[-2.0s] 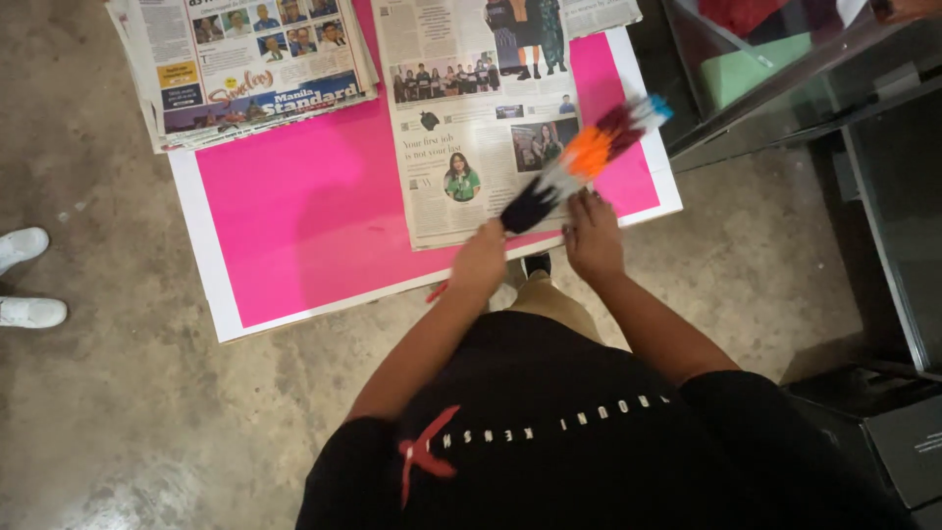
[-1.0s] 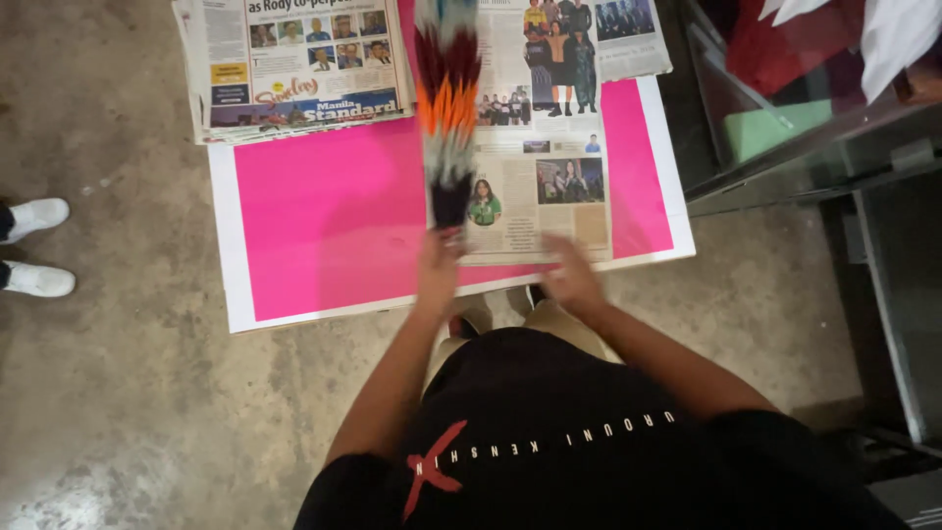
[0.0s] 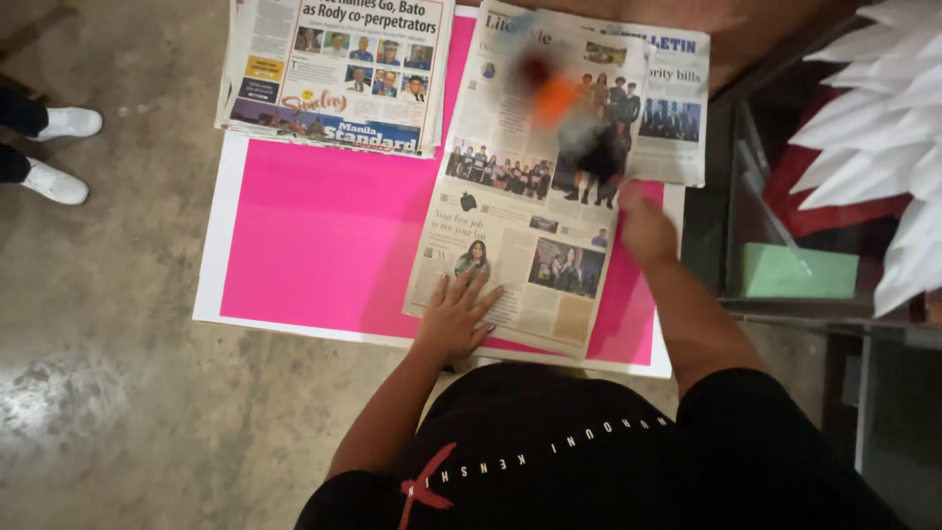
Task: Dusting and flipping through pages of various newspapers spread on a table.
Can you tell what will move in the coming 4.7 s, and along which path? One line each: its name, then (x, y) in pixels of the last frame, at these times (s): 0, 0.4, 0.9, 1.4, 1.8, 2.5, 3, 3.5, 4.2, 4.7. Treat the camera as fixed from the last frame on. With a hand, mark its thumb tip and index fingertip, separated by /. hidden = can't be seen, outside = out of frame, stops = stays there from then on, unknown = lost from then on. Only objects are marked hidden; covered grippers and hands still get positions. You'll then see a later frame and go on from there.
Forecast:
multicolored duster with red handle: (571, 121) (597, 84) (704, 222) (672, 254) (617, 195) (327, 223) (309, 229) (291, 235) stops
Manila Bulletin newspaper (UN meetings headline): (530, 184) (530, 184) (524, 227) (502, 186) (489, 211) (211, 363) (233, 310) (456, 140) (602, 124) (613, 108)
left hand: (489, 327)/(498, 288) (497, 367)/(502, 298) (506, 300)/(523, 294) (492, 273)/(508, 227) (465, 283)/(476, 267) (192, 465)/(194, 450) (265, 382)/(250, 367) (429, 253)/(433, 240) (504, 178)/(502, 178) (513, 189)/(501, 190)
right hand: (638, 214)/(632, 187) (644, 187)/(644, 163) (678, 322)/(688, 316) (649, 350)/(664, 341) (619, 302)/(630, 289) (424, 276)/(408, 260) (401, 332)/(384, 307) (529, 236)/(533, 207) (681, 139)/(698, 119) (581, 157)/(586, 127)

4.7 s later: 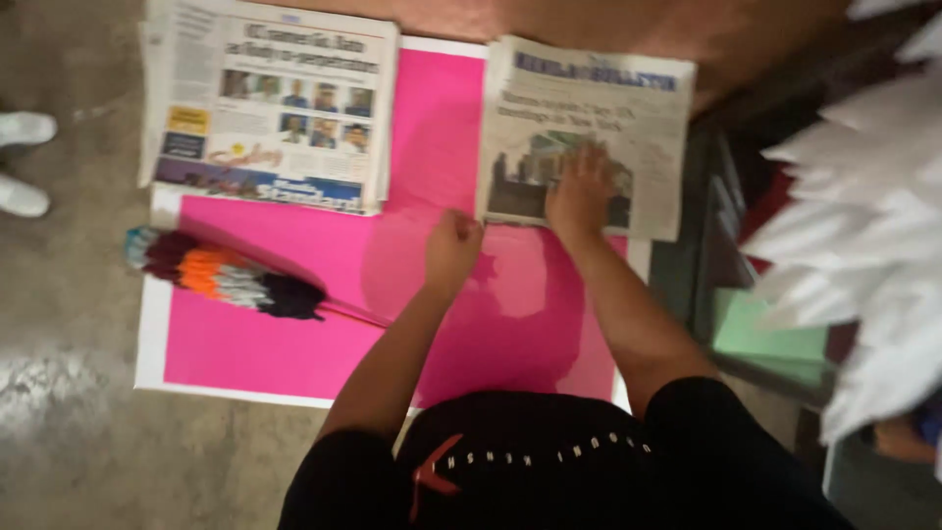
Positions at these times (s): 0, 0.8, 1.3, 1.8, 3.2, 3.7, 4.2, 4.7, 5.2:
multicolored duster with red handle: (233, 280) (211, 330) (212, 291) (181, 375) (530, 302) (495, 320) (537, 337) (523, 331) (678, 377)
Manila Bulletin newspaper (UN meetings headline): (584, 140) (540, 215) stops
Manila Standard newspaper (ICC headline): (277, 106) (265, 176) (258, 146) (238, 188) (432, 396) (432, 396) (432, 396) (432, 396) (499, 382)
left hand: (478, 226)/(465, 226) (316, 361)/(290, 376) (308, 329)/(304, 336) (293, 398)/(297, 392) (403, 237)/(390, 185) (408, 274)/(391, 229) (412, 368)/(395, 328) (413, 377)/(397, 331) (376, 367)/(395, 360)
right hand: (552, 188)/(556, 157) (331, 237)/(338, 231) (362, 207)/(363, 207) (353, 218)/(354, 218) (541, 402)/(554, 376) (523, 417)/(532, 390) (572, 422)/(572, 392) (566, 406)/(563, 373) (635, 437)/(651, 420)

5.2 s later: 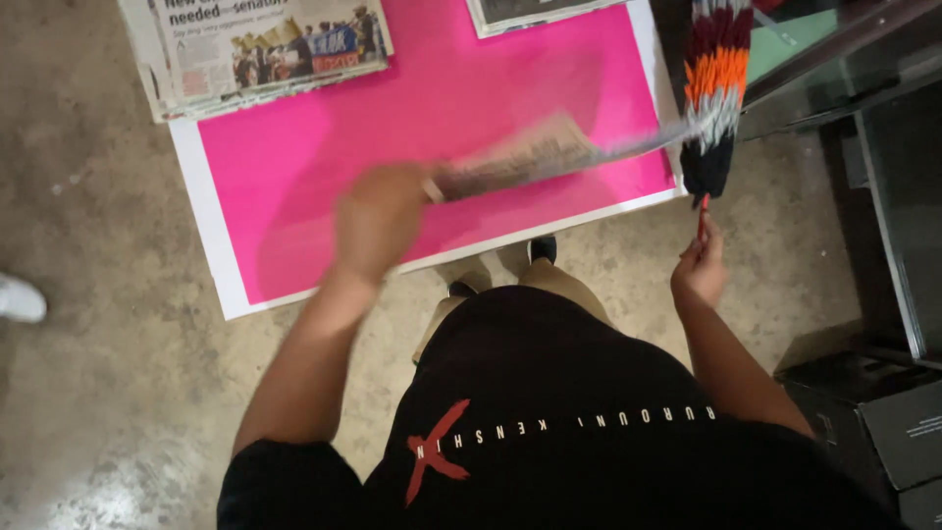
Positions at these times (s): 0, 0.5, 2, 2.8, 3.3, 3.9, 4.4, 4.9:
multicolored duster with red handle: (714, 103) (655, 109) (349, 129) (230, 280) stops
Manila Standard newspaper (ICC headline): (537, 159) (508, 149) (508, 149) (493, 172) (514, 177) (546, 75) (509, 80) (510, 89)
left hand: (416, 187)/(432, 174) (402, 148)/(358, 117) (433, 231)/(429, 218) (400, 258)/(395, 252) (404, 106)/(450, 122) (413, 39)/outside (435, 113)/(406, 72) (493, 145)/(475, 93)
right hand: (696, 241)/(707, 217) (652, 247)/(656, 222) (476, 255)/(464, 229) (485, 231)/(484, 226) (573, 240)/(561, 234) (556, 278)/(541, 259) (529, 245)/(520, 238) (612, 74)/(616, 87)

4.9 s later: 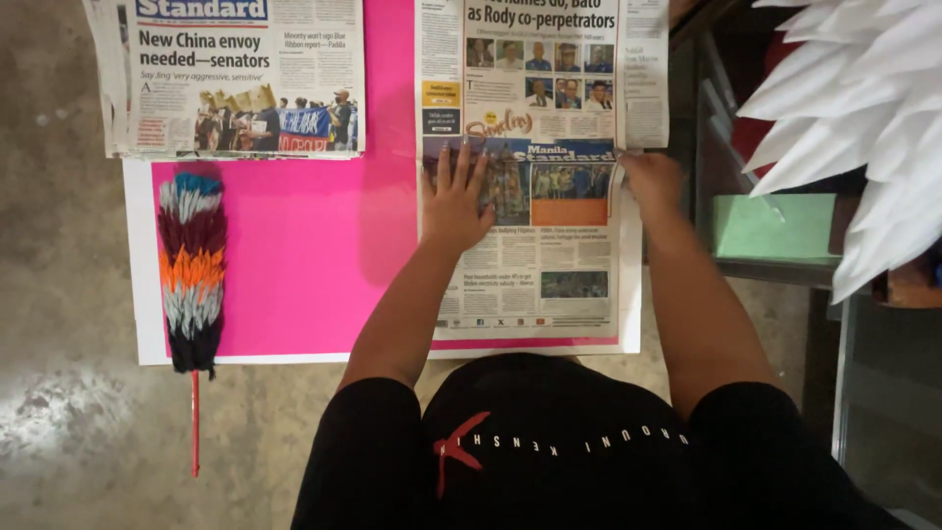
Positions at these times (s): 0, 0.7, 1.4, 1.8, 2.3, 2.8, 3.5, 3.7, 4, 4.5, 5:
Manila Standard newspaper (ICC headline): (518, 155) (517, 162) (516, 169) (515, 171) (514, 165) (514, 159) (508, 165) (505, 165) (491, 209) (413, 193) (424, 199)
left hand: (490, 209)/(481, 156) (492, 229)/(497, 175) (498, 232)/(510, 174) (465, 254)/(453, 214) (496, 352)/(499, 308) (484, 328)/(480, 327) (476, 298)/(458, 301) (457, 295)/(443, 280) (380, 308)/(375, 302) (297, 319)/(295, 321) (347, 349)/(340, 348)
right hand: (623, 155)/(624, 167) (615, 160)/(624, 158) (615, 159)/(618, 146) (620, 159)/(621, 133) (606, 146)/(615, 147) (606, 130)/(620, 125) (609, 111)/(622, 104) (586, 65)/(583, 56) (538, 63)/(504, 84) (437, 214)/(428, 170) (446, 176)/(436, 140)

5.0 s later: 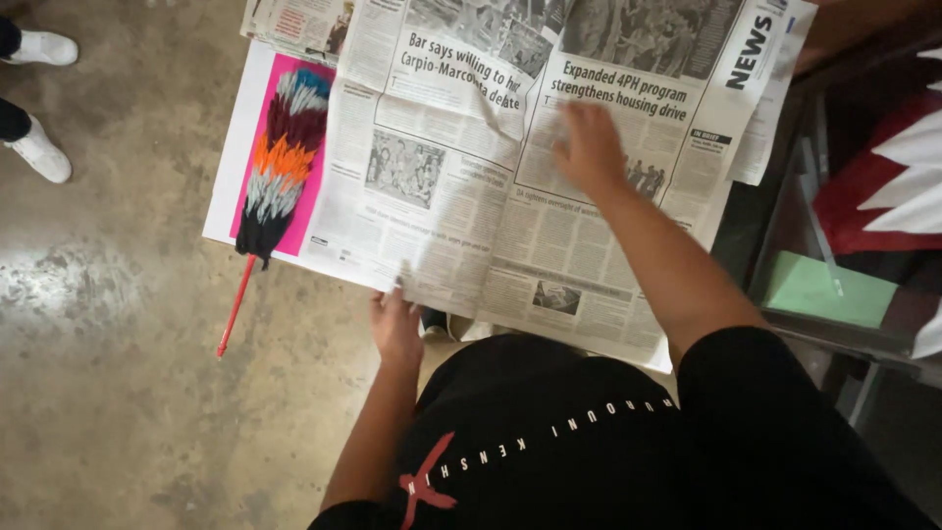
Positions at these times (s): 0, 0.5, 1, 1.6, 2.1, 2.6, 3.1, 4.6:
multicolored duster with red handle: (277, 187) (277, 187) (277, 187) (277, 187) (277, 187) (277, 187) (324, 157) (441, 88)
Manila Standard newspaper (ICC headline): (523, 162) (548, 158) (547, 137) stops
left hand: (395, 285)/(384, 282) (542, 240)/(533, 191) (544, 237)/(528, 187) (547, 235)/(532, 186) (545, 238)/(534, 186) (348, 221)/(303, 186) (316, 259)/(302, 252) (392, 244)/(387, 234)
right hand: (554, 146)/(558, 106) (563, 88)/(571, 35) outside outside (560, 38)/outside (546, 130)/(551, 80) (497, 241)/(509, 199) (406, 231)/(399, 221)

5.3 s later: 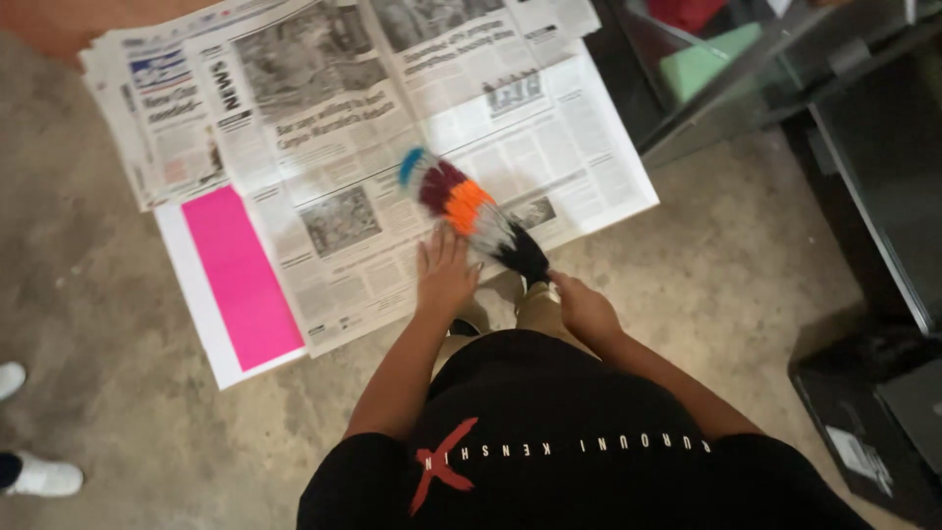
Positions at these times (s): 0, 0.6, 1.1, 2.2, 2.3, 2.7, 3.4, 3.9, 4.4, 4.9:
multicolored duster with red handle: (484, 224) (592, 177) (442, 76) (406, 79) (409, 76) (324, 92) (222, 186) (213, 225) (223, 182) (223, 182)
left hand: (477, 268)/(460, 225) (475, 273)/(457, 228) (478, 281)/(459, 236) (436, 204)/(435, 207) (418, 210)/(413, 210) (329, 221)/(316, 216) (276, 309)/(269, 305) (266, 296)/(257, 294) outside (359, 65)/(359, 63)
right hand: (569, 287)/(560, 269) (638, 260)/(641, 239) (537, 146)/(530, 125) (441, 199)/(432, 188) (436, 205)/(428, 197) (452, 222)/(427, 193) (464, 213)/(437, 187) (531, 121)/(528, 109) (384, 262)/(368, 255) (489, 126)/(486, 125)

